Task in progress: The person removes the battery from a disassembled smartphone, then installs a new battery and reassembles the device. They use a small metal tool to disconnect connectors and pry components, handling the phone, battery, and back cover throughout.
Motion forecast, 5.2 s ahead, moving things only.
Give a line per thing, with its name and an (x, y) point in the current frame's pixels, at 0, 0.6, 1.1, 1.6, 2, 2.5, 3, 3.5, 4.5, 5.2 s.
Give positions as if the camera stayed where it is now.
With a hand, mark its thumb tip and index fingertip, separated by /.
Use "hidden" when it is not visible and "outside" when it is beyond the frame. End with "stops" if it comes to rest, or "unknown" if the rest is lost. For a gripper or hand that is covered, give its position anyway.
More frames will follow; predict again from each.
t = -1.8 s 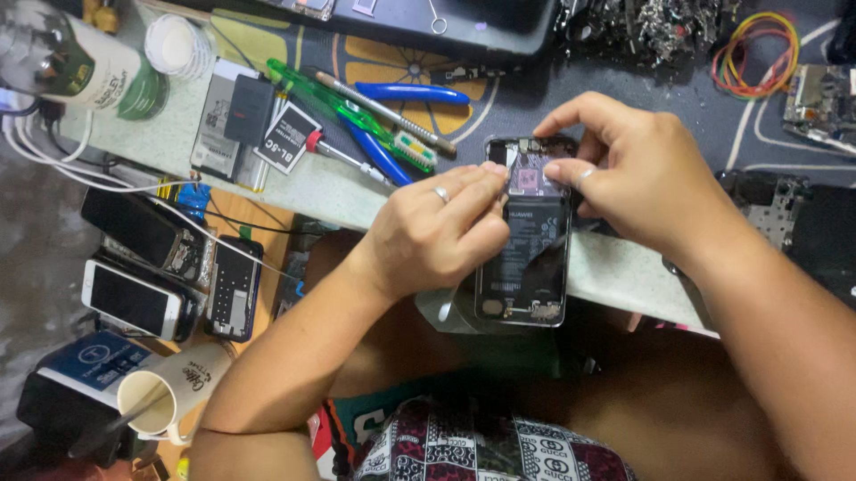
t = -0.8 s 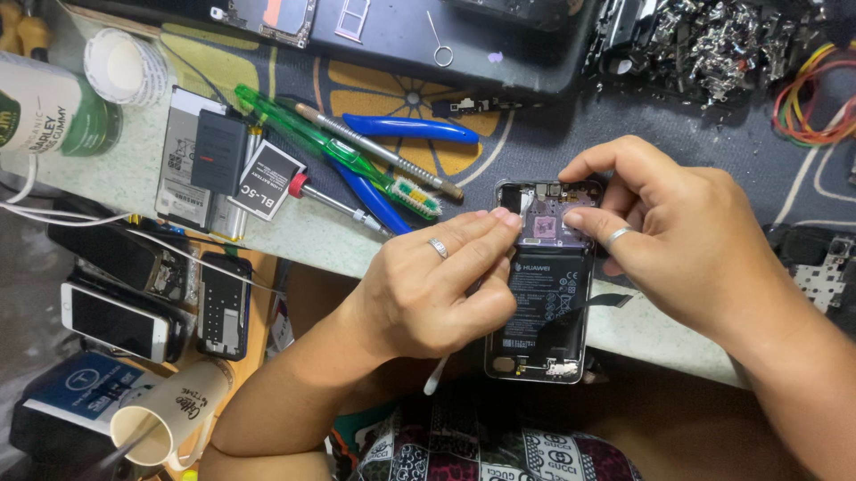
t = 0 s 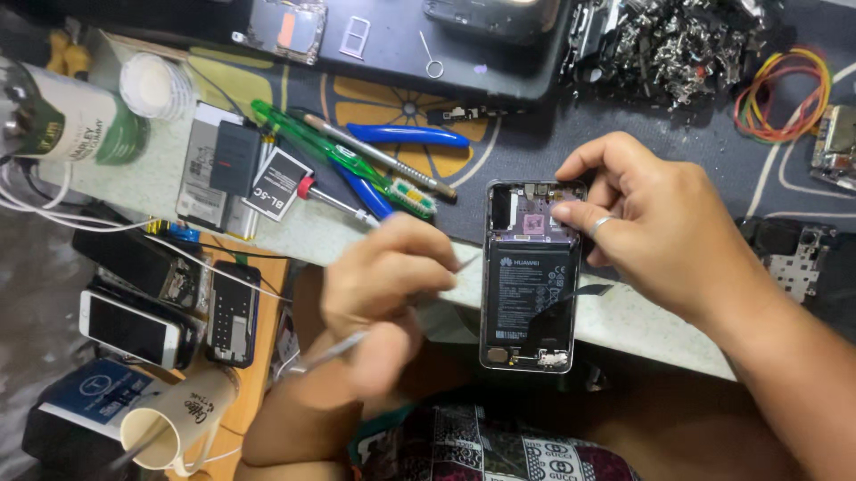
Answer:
opened Huawei smartphone: (531, 277) (532, 270) (530, 274) (524, 275) (521, 274) (521, 273) (522, 271) (523, 254) (533, 246) (522, 235)
thin metal pry tool: (372, 329) (416, 322) (447, 293) (468, 302) (473, 301) (477, 292) (455, 302) (447, 294) (419, 118) (419, 118)
red-capped precision screwdriver: (345, 207) (345, 207) (345, 207) (345, 207) (345, 207) (345, 207) (345, 207) (345, 207) (345, 207) (326, 222)
left hand: (382, 378)/(456, 276) (470, 356)/(458, 279) (473, 263)/(471, 247) (485, 273)/(485, 253) (489, 269)/(487, 253) (486, 256)/(487, 244) (478, 255)/(469, 256) (472, 241)/(463, 243) (257, 94)/(237, 79) (295, 222)/(309, 193)
right hand: (560, 211)/(567, 184) (568, 194)/(576, 168) (569, 197)/(578, 171) (567, 196)/(580, 174) (569, 197)/(580, 174) (568, 195)/(579, 175) (568, 196)/(579, 174) (489, 341)/(497, 249) (521, 345)/(507, 273) (545, 292)/(497, 237)

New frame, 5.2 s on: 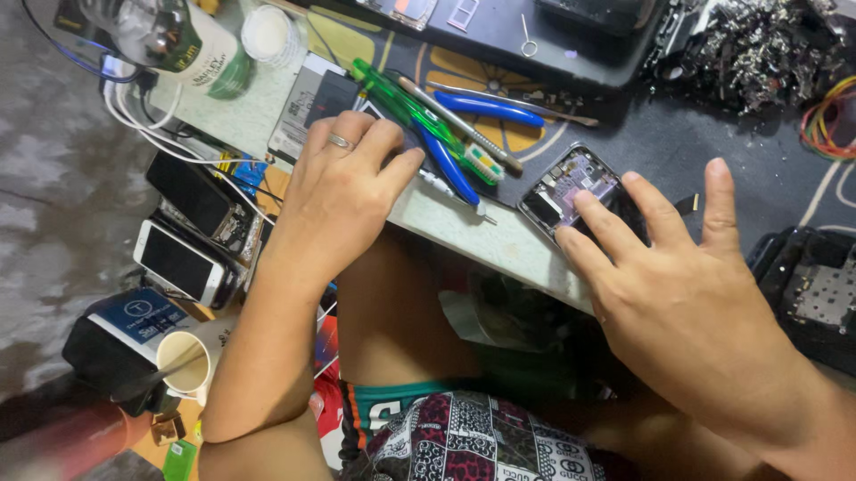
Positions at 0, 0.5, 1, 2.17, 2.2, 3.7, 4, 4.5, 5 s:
opened Huawei smartphone: (599, 224) (610, 225) (624, 220) (634, 217) stops
red-capped precision screwdriver: (431, 179) (459, 197) (560, 153) (603, 165) (602, 166) (575, 153) (580, 158) (587, 153) (579, 153)
left hand: (395, 178)/(413, 156) (435, 202)/(426, 168) (561, 147)/(565, 119) (576, 193)/(614, 168) (573, 191)/(614, 168) (581, 177)/(574, 145) (580, 179)/(594, 150) (580, 177)/(607, 143) (570, 179)/(573, 139)
right hand: (613, 280)/(574, 224) (619, 278)/(565, 208) (599, 280)/(564, 206) (604, 270)/(580, 207) (605, 269)/(581, 209) (611, 267)/(568, 193) (608, 274)/(573, 191) (601, 274)/(575, 201) (606, 269)/(573, 202)

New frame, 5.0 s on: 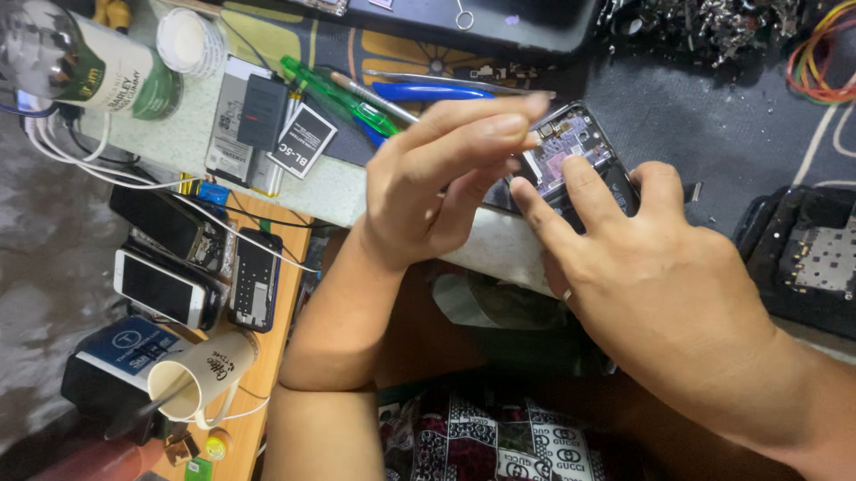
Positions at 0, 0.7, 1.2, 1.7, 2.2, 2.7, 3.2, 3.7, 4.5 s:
opened Huawei smartphone: (595, 188) (594, 194) (595, 192) (594, 192) (593, 221) (591, 224) (594, 225) (608, 220) (595, 224)
red-capped precision screwdriver: (508, 139) (509, 144) (510, 146) (506, 138) (508, 143) (477, 134) (463, 150) (468, 144) (487, 137)
left hand: (513, 165)/(498, 124) (509, 152)/(503, 131) (514, 156)/(511, 133) (524, 158)/(496, 125) (518, 150)/(511, 123) (505, 147)/(459, 89) (481, 166)/(389, 118) (495, 148)/(425, 119) (508, 146)/(471, 95)
right hand: (573, 254)/(527, 186) (573, 262)/(525, 179) (577, 263)/(524, 176) (575, 261)/(525, 179) (541, 187)/(549, 163) (534, 186)/(543, 167) (535, 174)/(544, 166) (648, 103)/(703, 68) (562, 151)/(574, 110)

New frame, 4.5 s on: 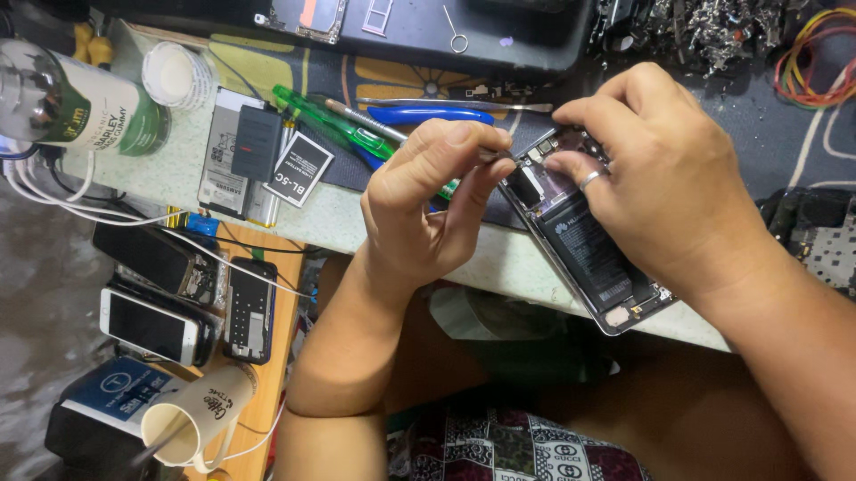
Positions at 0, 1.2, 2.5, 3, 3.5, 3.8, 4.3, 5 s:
opened Huawei smartphone: (591, 230) (603, 235) (608, 233) stops
red-capped precision screwdriver: (484, 154) (496, 169) (526, 156) (527, 158) (522, 162) (536, 164) (539, 156) (548, 153)
left hand: (503, 160)/(469, 115) (518, 180)/(501, 126) (556, 173)/(551, 142) (538, 172)/(545, 144) (539, 174)/(546, 151) (552, 182)/(565, 162) (539, 170)/(562, 148) (571, 168)/(551, 135)
right hand: (553, 161)/(563, 121) (568, 158)/(572, 128) (570, 156)/(576, 129) stops

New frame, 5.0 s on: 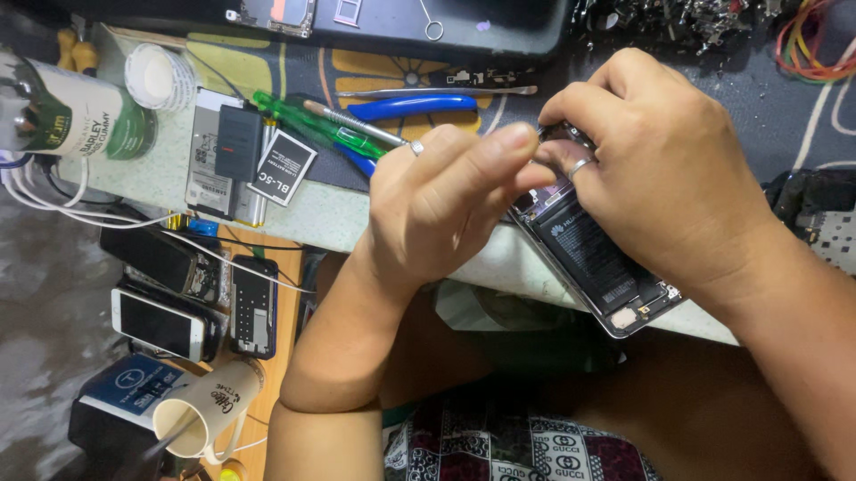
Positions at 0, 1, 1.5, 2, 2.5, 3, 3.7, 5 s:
red-capped precision screwdriver: (515, 150) (510, 142) (526, 152) (506, 148) (496, 151) (486, 138) (484, 124) (443, 124)
left hand: (543, 164)/(511, 132) (516, 151)/(502, 123) (541, 150)/(517, 128) (529, 153)/(505, 124) (527, 159)/(491, 118) (528, 147)/(482, 94) (523, 136)/(447, 78) (481, 127)/(377, 77)
right hand: (553, 148)/(553, 123) (550, 142)/(553, 111) (530, 164)/(535, 143) (528, 155)/(542, 136) (539, 146)/(543, 131) (535, 147)/(539, 132) (537, 144)/(541, 129) (537, 159)/(530, 145)

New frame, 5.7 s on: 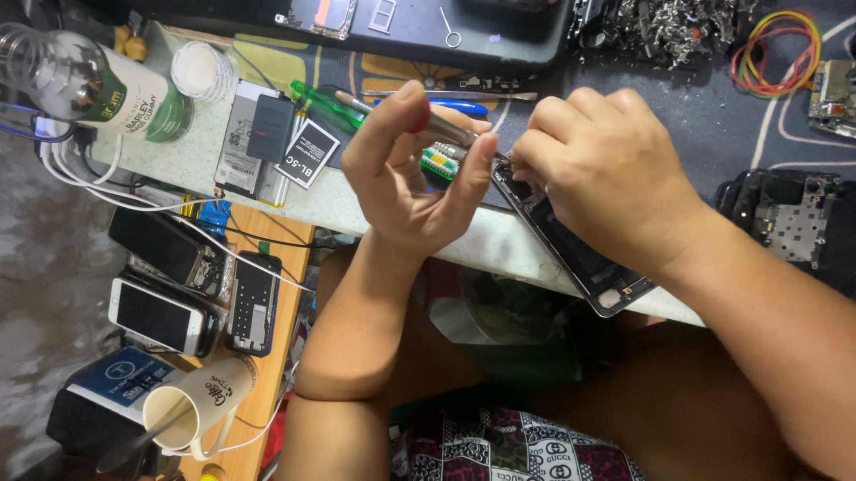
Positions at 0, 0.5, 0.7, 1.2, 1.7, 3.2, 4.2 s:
red-capped precision screwdriver: (455, 134) (459, 139) (462, 142) (427, 143) (470, 143) (509, 169) (509, 152)
left hand: (485, 142)/(403, 88) (495, 150)/(424, 110) (502, 151)/(423, 116) (457, 141)/(337, 101) (493, 158)/(442, 96) (520, 196)/(523, 157) (521, 168)/(510, 131)
right hand: (531, 167)/(533, 172) (527, 154)/(540, 148) (524, 143)/(540, 143) (648, 99)/(674, 83) (545, 267)/(551, 170) (561, 261)/(528, 186) (554, 263)/(535, 176)

